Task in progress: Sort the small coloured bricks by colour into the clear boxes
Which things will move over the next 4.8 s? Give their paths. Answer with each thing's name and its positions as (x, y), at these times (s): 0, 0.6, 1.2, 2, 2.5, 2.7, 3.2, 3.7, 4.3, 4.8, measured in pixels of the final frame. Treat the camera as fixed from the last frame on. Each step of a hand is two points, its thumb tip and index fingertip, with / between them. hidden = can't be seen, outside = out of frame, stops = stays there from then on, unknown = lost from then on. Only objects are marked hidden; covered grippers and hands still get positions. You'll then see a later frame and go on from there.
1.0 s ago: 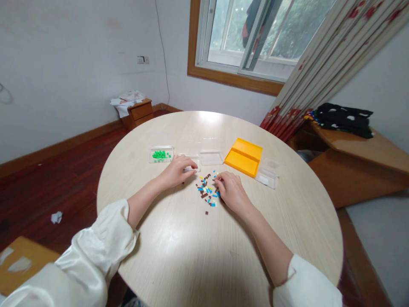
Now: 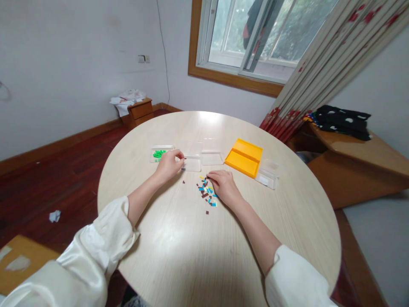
small brown brick: (208, 176) (210, 172) (207, 173) (207, 171) (207, 172) (207, 172) (185, 158) (189, 162) stops
left hand: (181, 160)/(184, 161) (194, 165)/(194, 165) (208, 176)/(207, 179) (209, 173)/(206, 178) (210, 176)/(208, 179) (210, 176)/(206, 178) (183, 160)/(184, 162) (187, 162)/(186, 162) (190, 162)/(190, 162) (200, 175)/(199, 176)
right hand: (210, 179)/(205, 178) (213, 174)/(208, 175) (208, 175)/(203, 175) (211, 173)/(207, 169) (210, 175)/(206, 172) (210, 175)/(205, 172) (208, 181)/(202, 179) (209, 180)/(205, 183) stops

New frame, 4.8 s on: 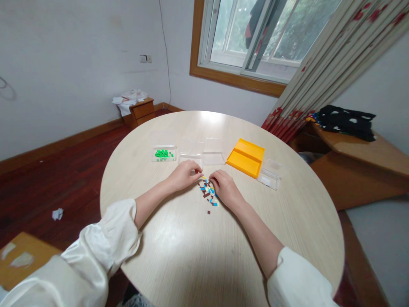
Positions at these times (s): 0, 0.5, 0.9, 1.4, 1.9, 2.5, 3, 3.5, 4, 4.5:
small brown brick: (210, 180) (209, 181) (210, 175) (208, 174) (207, 174) (194, 157) (187, 163) stops
left hand: (202, 175)/(201, 176) (201, 173)/(200, 175) (206, 175)/(205, 176) (210, 178)/(207, 174) (210, 178)/(210, 176) (196, 160)/(195, 159) (186, 159)/(188, 157) (200, 174)/(202, 176) (202, 184)/(205, 187) (202, 181)/(204, 184)
right hand: (212, 179)/(208, 182) (211, 182)/(206, 185) (213, 177)/(208, 179) (211, 176)/(206, 177) (211, 177)/(204, 172) (217, 178)/(209, 178) (213, 186)/(207, 189) (209, 184)/(210, 188) stops

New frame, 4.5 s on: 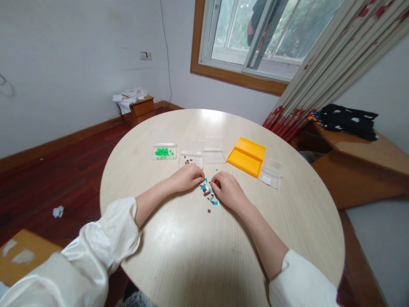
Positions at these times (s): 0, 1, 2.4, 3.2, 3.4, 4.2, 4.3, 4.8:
small brown brick: hidden hidden (200, 181) (191, 158) hidden hidden hidden hidden
small brown brick: hidden hidden hidden (208, 183) (209, 180) (208, 175) (208, 176) (191, 159)
left hand: (203, 179)/(204, 182) (204, 174)/(207, 176) (198, 182)/(200, 186) (191, 160)/(192, 160) (190, 160)/(191, 160) (205, 178)/(209, 177) (205, 178)/(208, 178) (188, 159)/(190, 160)
right hand: (213, 182)/(212, 185) (212, 178)/(207, 178) (208, 184)/(202, 186) (209, 183)/(208, 187) (210, 181)/(209, 185) (211, 177)/(207, 178) (210, 177)/(207, 177) (209, 181)/(206, 181)

